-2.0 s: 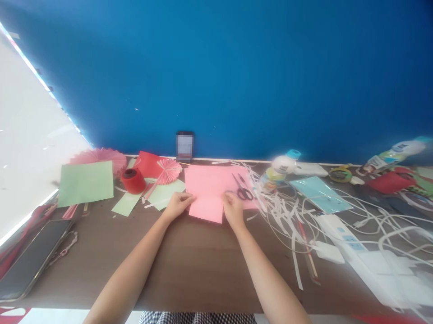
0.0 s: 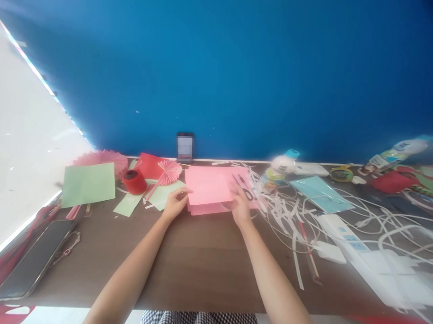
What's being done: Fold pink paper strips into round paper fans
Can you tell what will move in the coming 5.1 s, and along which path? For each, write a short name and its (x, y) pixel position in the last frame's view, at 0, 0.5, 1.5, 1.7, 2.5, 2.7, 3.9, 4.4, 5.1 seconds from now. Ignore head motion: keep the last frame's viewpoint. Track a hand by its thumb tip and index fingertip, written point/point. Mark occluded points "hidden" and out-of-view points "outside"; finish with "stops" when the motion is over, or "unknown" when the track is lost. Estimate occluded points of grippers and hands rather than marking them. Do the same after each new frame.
small pink paper sheet: (210, 188) (211, 187) (206, 192) (206, 196) (209, 199) (209, 199) (210, 200) (211, 203) (212, 205)
left hand: (189, 196)/(192, 194) (190, 196)/(192, 193) (191, 192)/(185, 183) (191, 193)/(190, 188) (193, 196)/(196, 195) (193, 196)/(196, 196) (196, 198)/(199, 200) (198, 202)/(200, 205) (199, 207)/(201, 208)
right hand: (232, 195)/(229, 186) (224, 203)/(222, 193) unknown

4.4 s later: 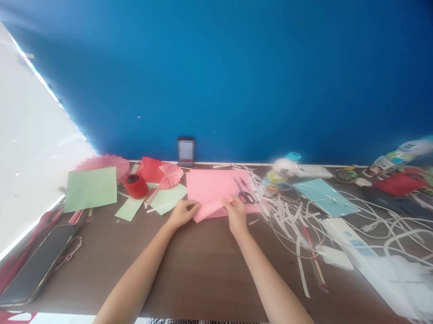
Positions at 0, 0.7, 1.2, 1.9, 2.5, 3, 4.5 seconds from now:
small pink paper sheet: (212, 207) (213, 209) (212, 208) (211, 207) (207, 205) (204, 200) (204, 191)
left hand: (199, 205)/(201, 209) (200, 211)/(202, 212) (200, 208)/(202, 211) (201, 209)/(202, 213) (200, 204)/(203, 207) (198, 200)/(201, 198) (187, 195)/(190, 194)
right hand: (223, 198)/(226, 195) (231, 196)/(229, 197) (226, 198)/(221, 196) (223, 197)/(225, 207) (213, 202)/(217, 211) (209, 203)/(211, 215) (242, 199)/(244, 194)

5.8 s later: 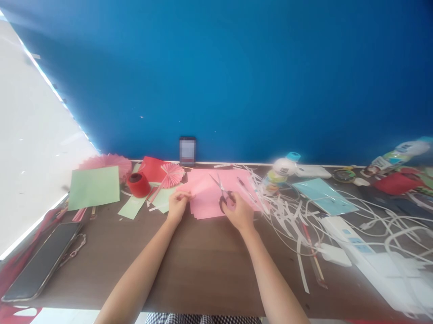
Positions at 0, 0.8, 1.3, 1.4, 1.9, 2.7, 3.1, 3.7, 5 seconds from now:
small pink paper sheet: (202, 186) (202, 185) (202, 185) (202, 185) (202, 185) (203, 185) (206, 188) (209, 193) (209, 201)
black-handled scissors: (224, 193) (226, 193) (225, 192) (225, 192) (225, 193) (240, 193) (242, 193) stops
left hand: (190, 193)/(190, 197) (190, 193)/(189, 197) (190, 193)/(189, 197) (189, 193)/(189, 197) (189, 193)/(189, 197) (191, 194)/(190, 197) (192, 197)/(192, 199) (195, 196)/(195, 191) (197, 199)/(199, 193)
right hand: (222, 200)/(227, 196) (224, 200)/(228, 193) (224, 201)/(226, 198) (224, 201)/(226, 199) (225, 202)/(227, 200) (238, 198)/(244, 196) (250, 197)/(250, 200) (222, 199)/(221, 199) (219, 203)/(220, 197)

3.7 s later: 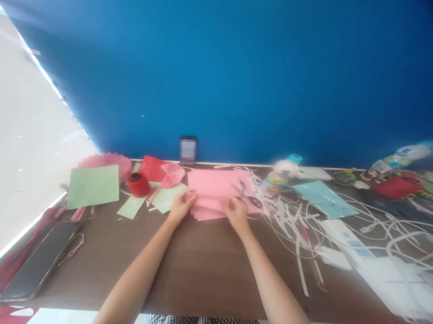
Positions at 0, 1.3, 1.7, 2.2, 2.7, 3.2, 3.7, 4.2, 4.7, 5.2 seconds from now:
small pink paper sheet: (210, 194) (209, 202) (207, 202) (204, 203) (204, 201) (205, 201) (205, 202) (204, 205) (205, 207) (205, 209)
left hand: (195, 197)/(195, 191) (198, 200)/(199, 194) (195, 199)/(196, 194) (191, 191)/(195, 192) (195, 195)/(194, 192) (195, 194)/(197, 193) (196, 195)/(198, 195) (198, 196)/(201, 200) (198, 195)/(200, 199) (203, 200)/(207, 204)
right hand: (223, 201)/(221, 200) (220, 204)/(220, 198) (221, 204)/(218, 200) (218, 211)/(214, 209) (213, 207)/(208, 202) (213, 207)/(210, 203) (211, 207)/(210, 211) (209, 208)/(209, 213) (210, 209)/(212, 218) (207, 210)/(209, 219)

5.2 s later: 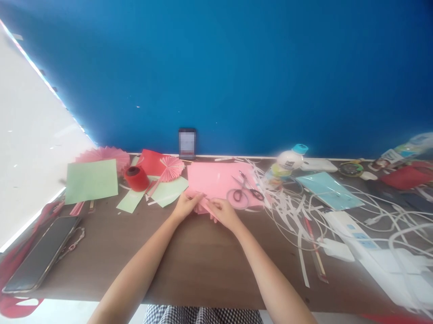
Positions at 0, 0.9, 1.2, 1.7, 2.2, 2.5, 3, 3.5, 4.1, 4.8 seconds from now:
small pink paper sheet: (205, 202) (211, 216) (201, 199) (200, 193) (206, 190) (206, 191) (206, 192) (203, 188) stops
left hand: (203, 194)/(207, 198) (198, 188)/(207, 194) (186, 181)/(196, 184) (180, 179)/(192, 180) (189, 185)/(191, 179) (189, 184)/(192, 182) (192, 186)/(196, 185) (189, 185)/(189, 183) stops
right hand: (207, 203)/(209, 212) (205, 203)/(201, 211) (209, 200)/(208, 208) (216, 194)/(215, 201) (222, 192)/(219, 196) (222, 192)/(220, 197) (211, 202)/(210, 190) (218, 199)/(211, 192) stops

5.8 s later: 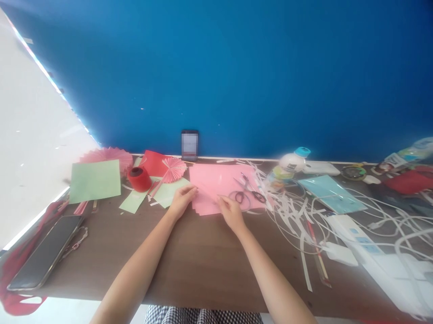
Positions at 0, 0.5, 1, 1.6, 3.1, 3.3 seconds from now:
left hand: (196, 189)/(197, 188) (190, 185)/(192, 186) (203, 194)/(205, 188) (201, 193)/(205, 192) (200, 197)/(202, 193) (200, 197)/(202, 195)
right hand: (219, 198)/(213, 201) (218, 198)/(216, 208) (212, 203)/(209, 196) (215, 202)/(210, 199) (221, 200)/(222, 197) (223, 199)/(222, 199)

